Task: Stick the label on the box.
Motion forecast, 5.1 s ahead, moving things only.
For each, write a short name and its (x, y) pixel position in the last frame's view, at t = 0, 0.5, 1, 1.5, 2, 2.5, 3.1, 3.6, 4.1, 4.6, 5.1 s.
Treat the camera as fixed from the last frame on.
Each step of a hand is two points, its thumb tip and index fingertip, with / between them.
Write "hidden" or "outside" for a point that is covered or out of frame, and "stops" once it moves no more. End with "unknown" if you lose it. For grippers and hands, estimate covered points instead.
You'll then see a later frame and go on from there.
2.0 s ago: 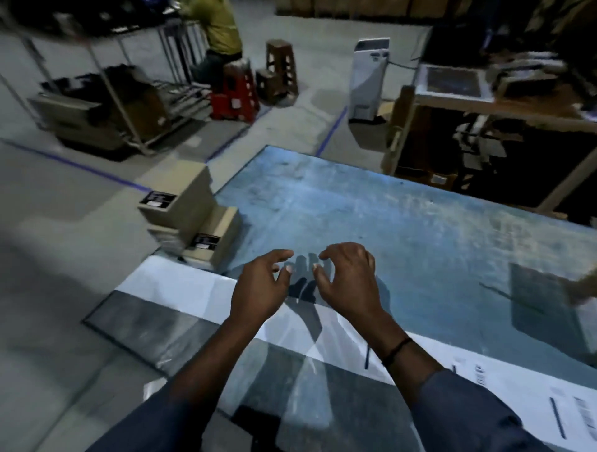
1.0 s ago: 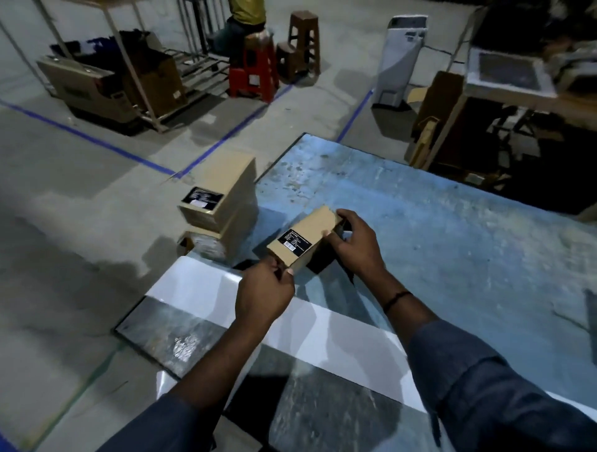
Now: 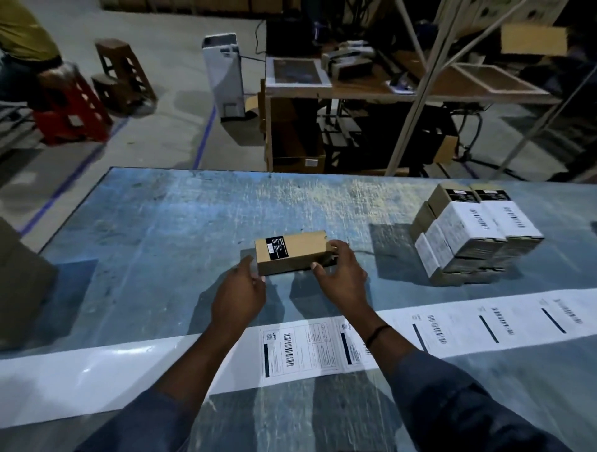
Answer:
long white strip of shipping labels: (312, 347) (312, 347) (270, 370) (241, 376) (220, 366) (223, 366) (225, 359) stops
white barcode shipping label: (300, 348) (300, 348) (300, 348) (300, 348) (288, 351) (285, 352) (287, 351) (284, 348) (281, 353) stops
left hand: (258, 274)/(255, 258) (287, 339)/(278, 305) (256, 347)/(260, 339) (222, 361)/(220, 358) (225, 347)/(226, 339) (221, 367)/(229, 346) (219, 341)/(230, 329) (214, 357)/(226, 343) (217, 357)/(226, 347) (218, 358)/(226, 350) (226, 348)/(223, 344)
right hand: (314, 265)/(330, 246) (305, 322)/(309, 295) (298, 342)/(296, 323) (280, 352)/(283, 342) (218, 382)/(249, 369) (222, 376)/(252, 366) (217, 380)/(254, 364) (213, 358)/(239, 364) (223, 350)/(239, 359) (224, 346)/(240, 359) (228, 344)/(238, 354)

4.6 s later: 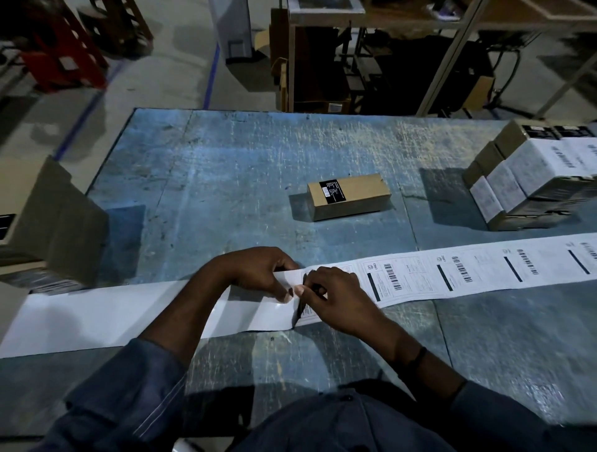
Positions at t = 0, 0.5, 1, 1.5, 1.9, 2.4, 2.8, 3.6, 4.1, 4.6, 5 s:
long white strip of shipping labels: (298, 298) (297, 297) (298, 299) (296, 295) (308, 284) (319, 273) (328, 275) (343, 278) stops
white barcode shipping label: (322, 298) (321, 297) (318, 299) (321, 302) (339, 280) (373, 271) (440, 250) (360, 286) (372, 264) (398, 206) (364, 193)
left hand: (289, 297)/(299, 289) (298, 288)/(296, 284) (296, 288)/(286, 288) (289, 278)/(285, 280) (281, 275)/(274, 279) (268, 270)/(259, 269) (263, 267)/(268, 252) (361, 265)/(364, 258) (377, 256)/(373, 238) (345, 196)/(336, 185) (341, 188)/(338, 178)
right hand: (298, 285)/(312, 297) (299, 284)/(310, 293) (300, 289)/(306, 294) (310, 284)/(318, 290) (356, 273)/(357, 283) (408, 264)/(407, 270) (461, 248)/(464, 241) (389, 248)/(373, 259) (417, 249)/(414, 250) (428, 194)/(427, 196) (386, 180)/(386, 182)

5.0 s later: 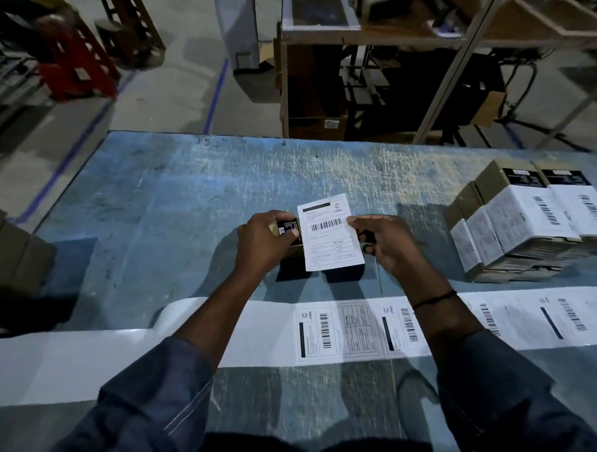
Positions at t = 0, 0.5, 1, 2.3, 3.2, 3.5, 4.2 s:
small brown cardboard box with black sticker: (312, 236) (312, 236) (312, 237) (313, 235) (316, 236) (314, 245) (311, 252)
white barcode shipping label: (329, 233) (329, 233) (328, 237) (323, 228) (328, 246) (328, 250) (326, 228)
left hand: (297, 231)/(295, 220) (297, 229)/(292, 220) (301, 228)/(292, 220) (302, 230)/(290, 217) (300, 229)/(300, 217) (301, 266)/(296, 220) (294, 257)/(297, 239)
right hand: (348, 224)/(349, 225) (346, 223)/(347, 224) (345, 223)/(348, 226) (310, 245)/(313, 223) (329, 216)/(329, 222) (360, 244)/(356, 213) (333, 264)/(332, 244)

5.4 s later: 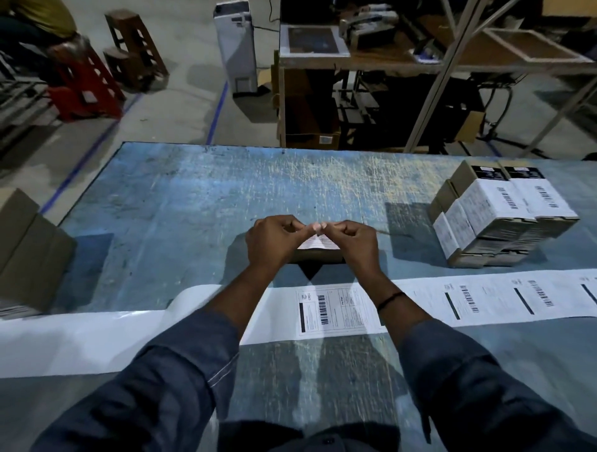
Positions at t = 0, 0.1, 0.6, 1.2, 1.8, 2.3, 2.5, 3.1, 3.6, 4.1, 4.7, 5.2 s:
small brown cardboard box with black sticker: (312, 246) (313, 247) (312, 247) (314, 247) (311, 246) (310, 245) (311, 245) (313, 244) (312, 246) (311, 264) stops
white barcode shipping label: (319, 239) (319, 240) (320, 238) (320, 240) (322, 241) (321, 240) (321, 240) (320, 237) (319, 241) (319, 263) stops
left hand: (321, 221)/(304, 234) (320, 226)/(306, 232) (319, 243)/(308, 234) (306, 247)/(307, 227) (298, 251)/(296, 224) (332, 245)/(301, 232) (324, 247)/(302, 230) (296, 228)/(300, 225) (297, 227)/(299, 230) (296, 274)/(295, 255) (305, 250)/(303, 240) (318, 258)/(303, 254)
right hand: (322, 226)/(326, 234) (321, 228)/(326, 234) (319, 242)/(327, 234) (328, 245)/(328, 235) (338, 247)/(342, 220) (338, 245)/(341, 222) (340, 247)/(340, 222) (341, 235)/(338, 226) (344, 227)/(334, 231) (332, 272)/(332, 247) (322, 271)/(339, 239) (325, 287)/(335, 248)

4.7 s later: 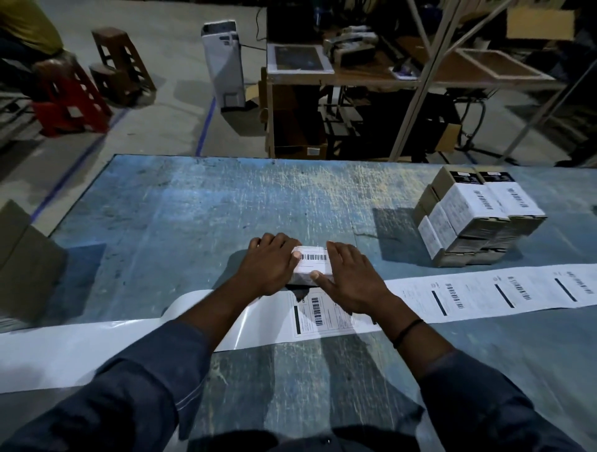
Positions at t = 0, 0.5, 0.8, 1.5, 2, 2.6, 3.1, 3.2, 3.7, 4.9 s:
small brown cardboard box with black sticker: (306, 265) (304, 267) (310, 271) (324, 259) (340, 248) (506, 176) (498, 179) (500, 179) (509, 181) (509, 181)
white barcode shipping label: (312, 263) (315, 265) (317, 271) (332, 265) (343, 257) (510, 185) (504, 185) (504, 184) (514, 187) (514, 187)
left hand: (298, 253)/(296, 245) (310, 261)/(295, 258) (309, 273)/(310, 252) (304, 256)/(301, 250) (319, 259)/(329, 232) (492, 196)/(502, 181) (492, 197)/(488, 185) (496, 199)/(489, 187) (411, 214)/(413, 206) outside
right hand: (315, 273)/(330, 243) (319, 290)/(326, 251) (321, 291)/(322, 244) (326, 282)/(349, 261) (339, 278)/(353, 248) (511, 202)/(541, 178) (518, 199)/(544, 176) (514, 197)/(542, 175) (443, 223)/(454, 199) outside/(1, 191)

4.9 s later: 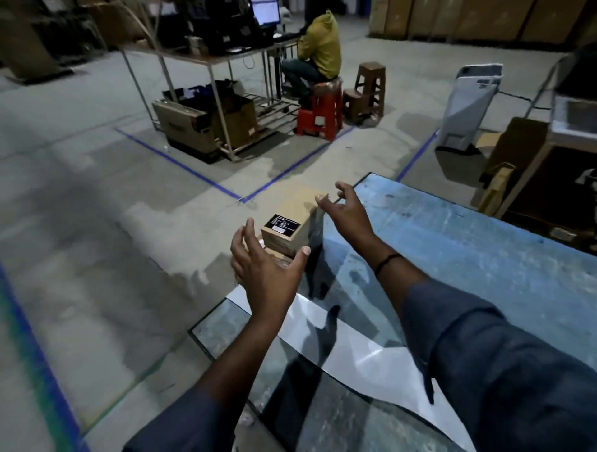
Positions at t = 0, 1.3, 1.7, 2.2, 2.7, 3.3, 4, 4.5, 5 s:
small brown cardboard box with black sticker: (293, 222) (569, 343) (579, 357) (572, 355) stops
long white strip of shipping labels: (373, 365) (373, 365) (373, 365) outside (447, 428) (463, 438) outside outside outside
left hand: (306, 248)/(256, 222) (505, 334)/(510, 303) (529, 352)/(524, 326) outside/(494, 389) (433, 400)/(427, 358) (455, 406)/(445, 382) (514, 418)/(545, 381) (537, 436)/(561, 379) (540, 441)/(569, 389)
right hand: (318, 201)/(333, 188) outside outside outside (474, 429)/(489, 404) (497, 446)/(503, 424) (524, 451)/outside (532, 440)/outside (535, 447)/(530, 449)

